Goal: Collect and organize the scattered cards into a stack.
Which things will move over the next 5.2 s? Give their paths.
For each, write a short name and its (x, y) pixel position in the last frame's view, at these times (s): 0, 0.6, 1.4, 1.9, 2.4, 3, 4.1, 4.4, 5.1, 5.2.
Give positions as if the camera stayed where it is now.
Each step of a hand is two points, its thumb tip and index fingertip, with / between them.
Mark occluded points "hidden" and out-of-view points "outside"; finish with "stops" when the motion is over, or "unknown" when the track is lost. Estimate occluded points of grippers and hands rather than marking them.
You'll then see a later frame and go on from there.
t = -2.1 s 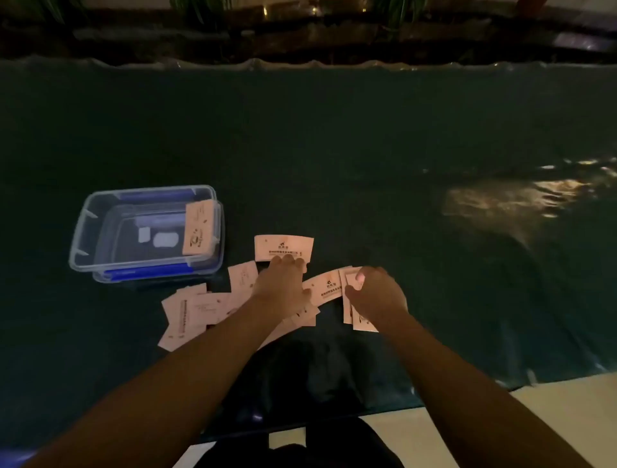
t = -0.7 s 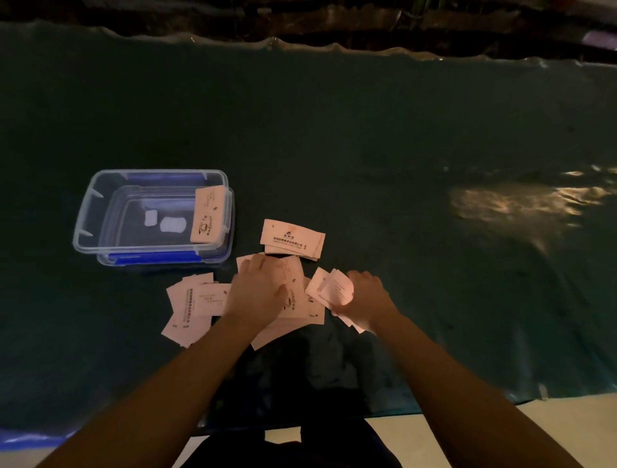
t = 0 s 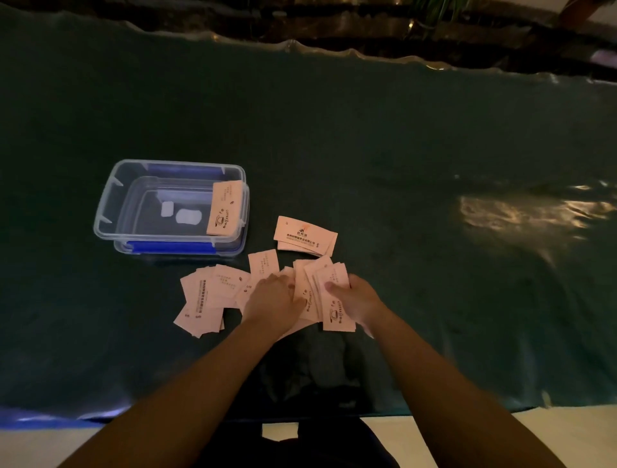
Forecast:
stack of pink paper cards: (330, 294) (319, 290) (317, 312) (311, 318) (314, 323) (319, 324) (308, 316) (301, 305) (288, 285) (289, 286)
left hand: (302, 293)/(294, 284) (323, 319)/(316, 311) (316, 322)/(310, 324) (295, 327)/(292, 320) (261, 313)/(258, 282) (267, 344)/(272, 297) (274, 319)/(260, 287) (264, 315)/(267, 292) (272, 275)/(273, 279) (274, 277)/(274, 281)
right hand: (329, 283)/(331, 285) (314, 288)/(326, 274) (308, 315)/(321, 297) (312, 315)/(315, 307) (318, 322)/(317, 323) (312, 318)/(320, 302) (309, 311)/(307, 303) (301, 299)/(302, 292) (287, 278)/(290, 267) (287, 279)/(293, 266)

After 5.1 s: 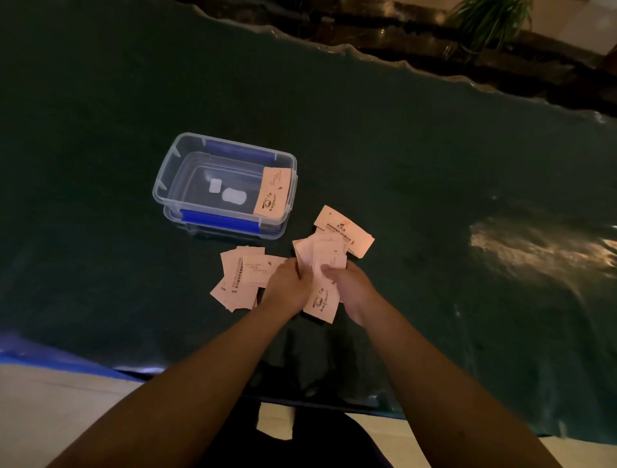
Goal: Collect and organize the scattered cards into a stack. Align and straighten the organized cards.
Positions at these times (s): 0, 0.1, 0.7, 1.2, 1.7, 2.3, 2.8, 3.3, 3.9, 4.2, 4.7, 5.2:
stack of pink paper cards: (322, 276) (322, 277) (316, 280) (289, 287) (282, 292) (277, 284) (281, 281) (296, 283) (322, 266) (335, 262) (353, 238) (350, 231)
left hand: (309, 264)/(307, 268) (311, 266)/(309, 270) (306, 279)/(304, 280) (239, 292)/(221, 273) (238, 290)/(222, 267) (243, 293)/(232, 269) (261, 264)/(255, 266) (298, 271)/(291, 281) (323, 269)/(316, 257) (327, 266)/(319, 243) (353, 224)/(334, 219) (350, 215)/(330, 220)
right hand: (323, 268)/(325, 259) (323, 269)/(327, 259) (309, 270)/(318, 256) (278, 286)/(286, 266) (274, 298)/(281, 273) (280, 275)/(288, 271) (282, 270)/(286, 270) (300, 272)/(298, 268) (332, 281)/(338, 269) (344, 279)/(351, 263) (362, 236)/(367, 237) (356, 222)/(364, 234)

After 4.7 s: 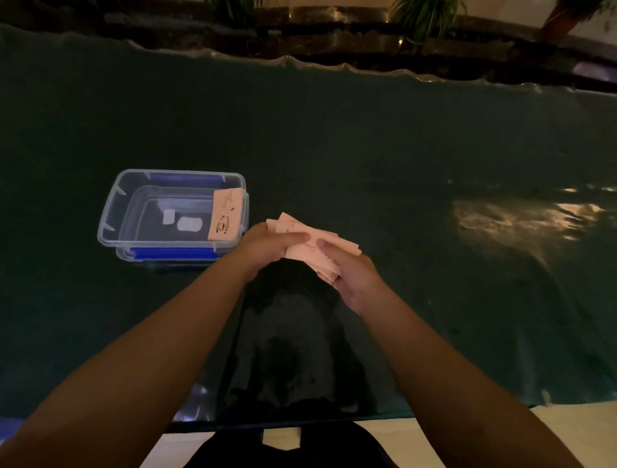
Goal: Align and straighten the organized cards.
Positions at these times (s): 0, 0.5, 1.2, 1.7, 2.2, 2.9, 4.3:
stack of pink paper cards: (310, 247) (310, 240) (313, 242) (309, 256) (304, 268) (295, 273) (293, 275)
left hand: (307, 233)/(289, 231) (306, 225)/(289, 232) (309, 230)/(294, 233) (306, 253)/(294, 226) (311, 284)/(292, 223) (307, 303)/(292, 244) (311, 304)/(292, 250)
right hand: (317, 244)/(324, 243) (312, 230)/(325, 240) (316, 234)/(325, 242) (321, 264)/(326, 255) (303, 300)/(304, 251) (291, 308)/(304, 253) (291, 263)/(306, 246)

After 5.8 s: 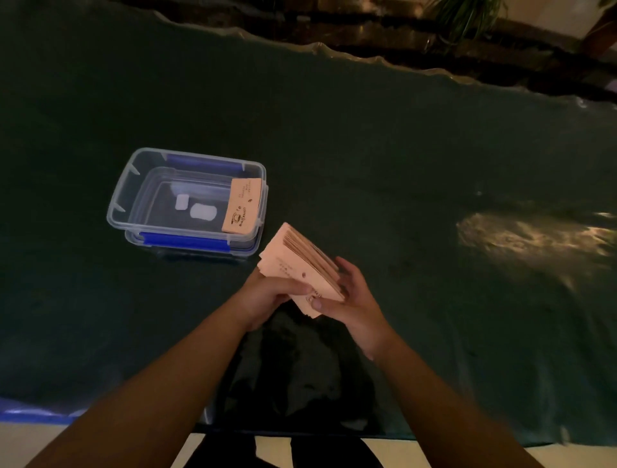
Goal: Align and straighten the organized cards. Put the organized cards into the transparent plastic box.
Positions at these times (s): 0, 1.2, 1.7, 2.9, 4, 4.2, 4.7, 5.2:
stack of pink paper cards: (300, 268) (317, 279) (319, 280) (314, 279) (316, 284) (318, 277) (247, 214) (187, 164)
left hand: (307, 294)/(307, 264) (314, 310)/(289, 238) (306, 307)/(299, 234) (306, 303)/(292, 249) (305, 312)/(300, 267) (302, 304)/(298, 255) (251, 228)/(240, 196) (180, 167)/(190, 160)
right hand: (309, 307)/(331, 264) (321, 312)/(352, 254) (323, 309)/(349, 252) (319, 301)/(346, 255) (322, 315)/(335, 266) (319, 315)/(333, 268) (237, 243)/(257, 230) (189, 164)/(196, 153)

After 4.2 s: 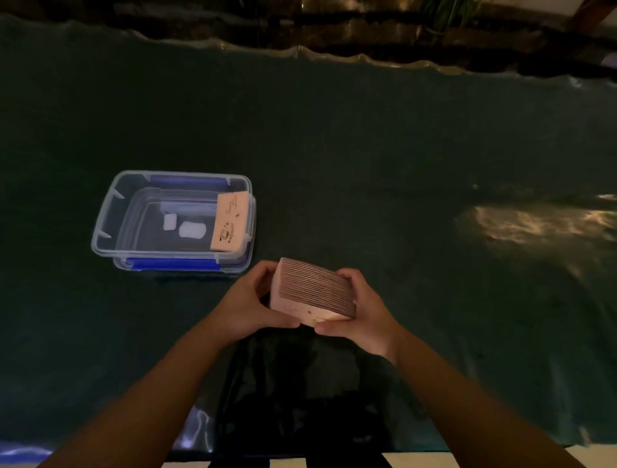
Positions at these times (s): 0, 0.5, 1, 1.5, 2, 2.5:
stack of pink paper cards: (311, 291) (230, 235) (166, 188) (182, 211) (194, 220) (198, 219)
left hand: (295, 321)/(289, 270) (233, 250)/(223, 216) (158, 192)/(171, 182) (183, 204)/(187, 202) (198, 208)/(199, 214) (198, 207)/(199, 214)
right hand: (315, 331)/(327, 280) (219, 267)/(244, 249) (167, 188)/(175, 176) (185, 203)/(188, 202) (198, 211)/(202, 217) (200, 209)/(205, 212)

